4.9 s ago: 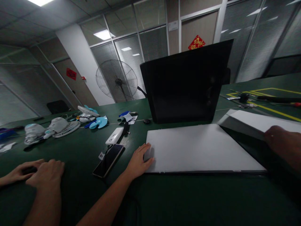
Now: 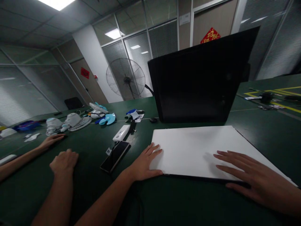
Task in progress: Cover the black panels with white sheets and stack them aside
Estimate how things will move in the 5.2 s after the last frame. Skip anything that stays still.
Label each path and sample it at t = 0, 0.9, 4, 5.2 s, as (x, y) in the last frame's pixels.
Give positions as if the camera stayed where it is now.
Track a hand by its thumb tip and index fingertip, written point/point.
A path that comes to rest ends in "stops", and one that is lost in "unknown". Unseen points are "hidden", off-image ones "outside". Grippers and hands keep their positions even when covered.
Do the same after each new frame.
flat black panel: hidden hidden (249, 177) (204, 153)
frosted translucent sheet: (205, 153) (207, 154) outside outside
left hand: (163, 176)/(163, 150) (159, 183)/(162, 151) (149, 147)/(149, 141) (158, 159)/(157, 145)
right hand: (231, 186)/(217, 167) (251, 198)/(228, 188) outside/(267, 218) (293, 140)/(291, 140)

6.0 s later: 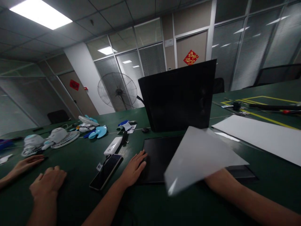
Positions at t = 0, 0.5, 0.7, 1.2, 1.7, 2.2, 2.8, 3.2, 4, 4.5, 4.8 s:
frosted translucent sheet: hidden hidden hidden hidden (264, 136) (264, 136) (264, 136) (260, 136) (198, 158) (190, 158) (189, 157)
opaque white sheet: (263, 137) (263, 137) (263, 137) (266, 137) (273, 157) (194, 157) (188, 156) (188, 156) hidden hidden hidden
frosted translucent sheet: (200, 157) (192, 153) (188, 157) (187, 158) (187, 158) (187, 158) hidden hidden hidden hidden hidden
left hand: (146, 163)/(147, 154) (139, 157)/(143, 149) (145, 160)/(144, 150) (148, 167)/(148, 159) (147, 166)/(148, 157) (147, 164)/(147, 153) (147, 164)/(148, 155) (145, 165)/(148, 157) (147, 165)/(146, 153) (144, 163)/(146, 153) (147, 165)/(147, 155)
right hand: (199, 171)/(192, 170) (194, 176)/(184, 168) (195, 175)/(186, 167) (246, 139)/(257, 136) (231, 150)/(229, 150) (192, 180)/(185, 171) (225, 144)/(224, 134) (249, 140)/(250, 140) (192, 186)/(184, 173) (195, 186)/(184, 170) (193, 186)/(182, 169)

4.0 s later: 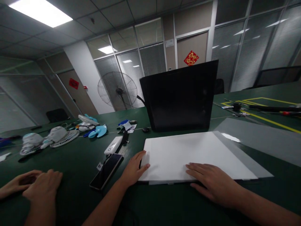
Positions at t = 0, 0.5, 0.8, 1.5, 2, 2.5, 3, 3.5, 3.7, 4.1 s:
glossy clear film: (266, 139) (266, 139) (266, 139) (266, 137) (269, 141) (236, 153) (198, 159) (191, 157) stops
frosted translucent sheet: (200, 158) (191, 158) (190, 157) (190, 157) (190, 157) (190, 157) hidden hidden hidden hidden
right hand: (193, 186)/(185, 173) (197, 186)/(185, 170) (195, 186)/(184, 169) (248, 142)/(254, 146) (239, 142)/(244, 141) (208, 160)/(206, 159) (196, 191)/(183, 166) (197, 185)/(186, 166) stops

